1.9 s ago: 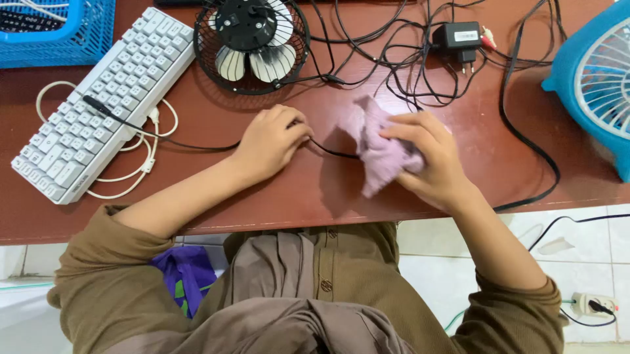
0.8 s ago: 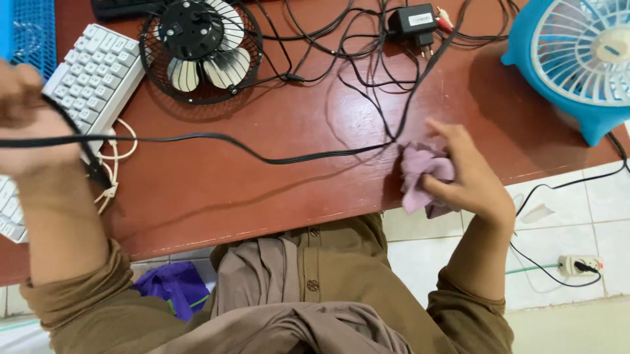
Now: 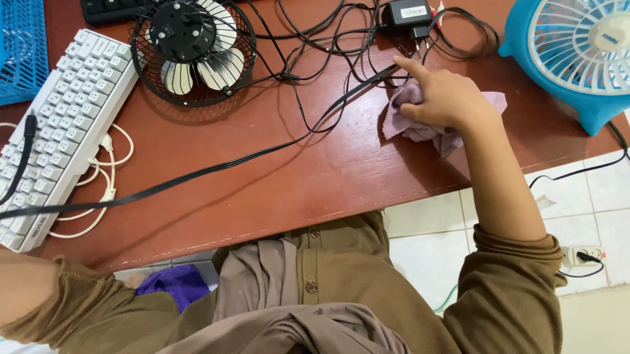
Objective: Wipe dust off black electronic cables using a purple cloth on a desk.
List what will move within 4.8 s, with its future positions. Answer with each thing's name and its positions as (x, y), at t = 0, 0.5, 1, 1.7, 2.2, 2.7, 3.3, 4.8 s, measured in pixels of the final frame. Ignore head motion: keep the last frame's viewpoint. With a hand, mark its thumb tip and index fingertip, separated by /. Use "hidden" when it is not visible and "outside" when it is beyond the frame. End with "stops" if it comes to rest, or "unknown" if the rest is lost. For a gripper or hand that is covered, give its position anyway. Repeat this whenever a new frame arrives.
purple cloth: (423, 120) (426, 130) (422, 198) (383, 267) (352, 265) (423, 92) (423, 64) (359, 94)
black RCA audio-video cable: (280, 176) (291, 185) (365, 293) (348, 305) (378, 290) (355, 285) (349, 297) (316, 299)
black power adapter: (408, 14) (408, 14) (408, 14) (408, 14) (408, 14) (408, 14) outside (477, 2)
right hand: (406, 113)/(400, 59) (418, 112)/(431, 90) (416, 204)/(443, 180) (395, 285)/(396, 262) (360, 284)/(347, 253) (383, 105)/(355, 82) (411, 34)/(398, 17) (354, 108)/(352, 87)

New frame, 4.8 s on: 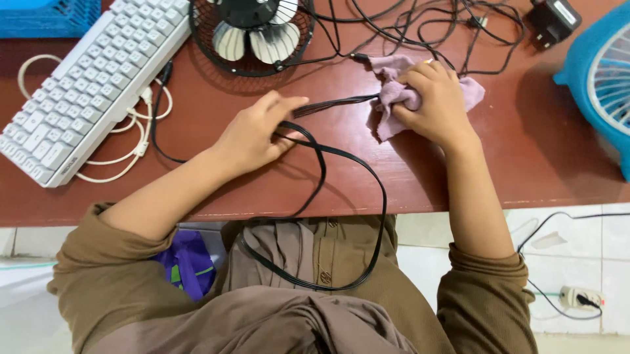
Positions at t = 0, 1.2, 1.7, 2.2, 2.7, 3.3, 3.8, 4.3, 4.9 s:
purple cloth: (406, 93) (382, 102) (409, 99) (372, 116) (354, 125) (383, 107) (392, 109) (356, 131) (393, 106)
black RCA audio-video cable: (330, 288) (318, 288) stops
left hand: (299, 137)/(304, 99) (286, 139)/(308, 128) (289, 139)/(305, 130) (300, 145)/(302, 138) (299, 147)/(304, 138) (293, 151)/(297, 138) (293, 150)/(298, 140) (310, 142)/(310, 136) (286, 124)/(280, 125)
right hand: (397, 106)/(400, 85) (370, 133)/(366, 107) (392, 120)/(395, 94) (363, 140)/(360, 115) (355, 147)/(346, 123) (368, 126)/(371, 95) (374, 127)/(376, 103) (344, 148)/(330, 128) (390, 111)/(379, 93)

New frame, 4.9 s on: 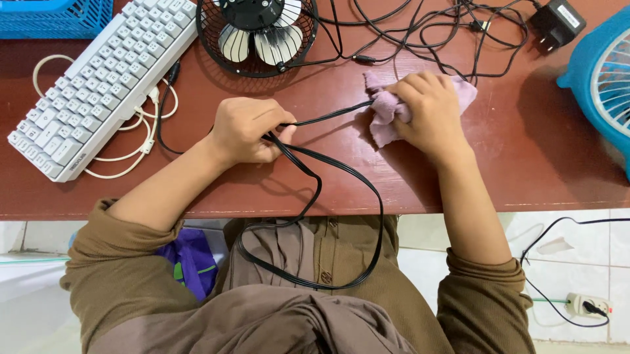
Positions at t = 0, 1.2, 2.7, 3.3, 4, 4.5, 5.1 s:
purple cloth: (399, 108) (391, 103) (373, 121) (386, 126) (406, 105) (421, 103) (447, 89)
left hand: (292, 124)/(286, 125) (304, 138)/(287, 133) (301, 130)/(292, 125) (303, 129)/(292, 126) (295, 118)/(287, 110) (301, 125)/(296, 119) (299, 122)/(292, 115)
right hand: (396, 113)/(386, 94) (390, 108)/(379, 94) (374, 130)/(358, 111) (389, 119)/(381, 105) (411, 101)/(412, 95) (372, 121)/(359, 110) (452, 85)/(455, 83)

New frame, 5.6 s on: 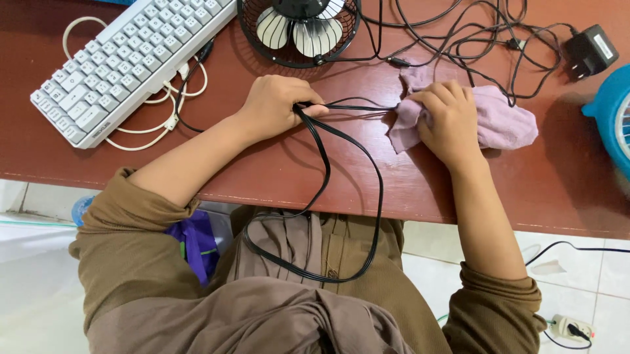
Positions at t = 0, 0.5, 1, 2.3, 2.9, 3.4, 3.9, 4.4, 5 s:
purple cloth: (477, 116) (474, 115) (479, 112) (394, 103) (400, 115) (410, 111) (411, 112) (410, 112) (392, 121)
left hand: (326, 112)/(317, 107) (327, 114)/(321, 108) (327, 115)/(322, 109) (327, 124)/(323, 117) (312, 114)/(318, 103) (306, 119)/(321, 105) (307, 122)/(321, 108) (308, 123)/(322, 108) (300, 92)/(295, 87)
right hand: (422, 119)/(412, 99) (422, 119)/(410, 101) (433, 116)/(422, 93) (368, 80)/(366, 84) (324, 115)/(308, 79) (339, 115)/(329, 102) (338, 116)/(328, 99) (339, 118)/(329, 100) (358, 110)/(342, 105)

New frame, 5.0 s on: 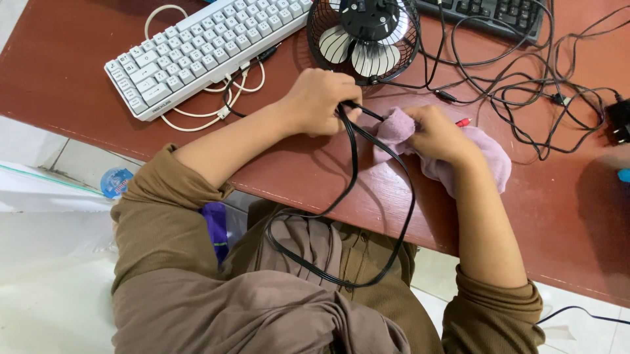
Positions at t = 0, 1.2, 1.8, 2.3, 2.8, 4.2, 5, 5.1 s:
purple cloth: (433, 152) (427, 140) (451, 123) (454, 119) (456, 119) (450, 144) (430, 134) (429, 131)
black RCA audio-video cable: (335, 280) (321, 254) (319, 261) (320, 259) (319, 259) (333, 263) (328, 260) (327, 259)
left hand: (355, 110)/(350, 105) (339, 54)/(310, 57) (362, 104)/(332, 98) (362, 107)/(353, 96) (361, 109)/(351, 98) (350, 107)/(351, 102) (347, 91)/(318, 72) (346, 91)/(318, 73)
right hand: (402, 137)/(387, 129) (410, 114)/(406, 118) (458, 84)/(456, 92) (467, 80)/(466, 91) (476, 78)/(478, 89) (380, 124)/(383, 113) (420, 124)/(407, 117) (418, 119)/(407, 115)

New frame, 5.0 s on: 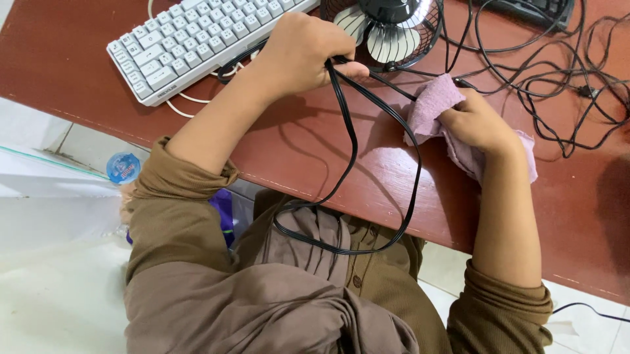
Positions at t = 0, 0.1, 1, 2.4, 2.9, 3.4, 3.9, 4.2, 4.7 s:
purple cloth: (448, 123) (447, 120) (455, 108) (494, 126) (469, 135) (499, 132) (508, 131) (495, 117) (512, 97)
black RCA audio-video cable: (340, 251) (339, 250) (340, 250) (335, 249) (338, 238) (340, 233) stops
left hand: (365, 77)/(335, 56) (364, 76)/(334, 57) (361, 76)/(332, 58) (352, 69)/(323, 52) (340, 52)/(316, 42) (343, 57)/(321, 46) (348, 62)/(323, 51) (353, 72)/(330, 62) (355, 80)/(333, 67)
right hand: (438, 113)/(424, 106) (435, 108)/(424, 103) (455, 69)/(453, 75) (436, 104)/(427, 82) (436, 123)/(429, 89) (416, 136)/(423, 86) (445, 80)/(451, 73) (461, 68)/(466, 76) (491, 62)/(494, 59)

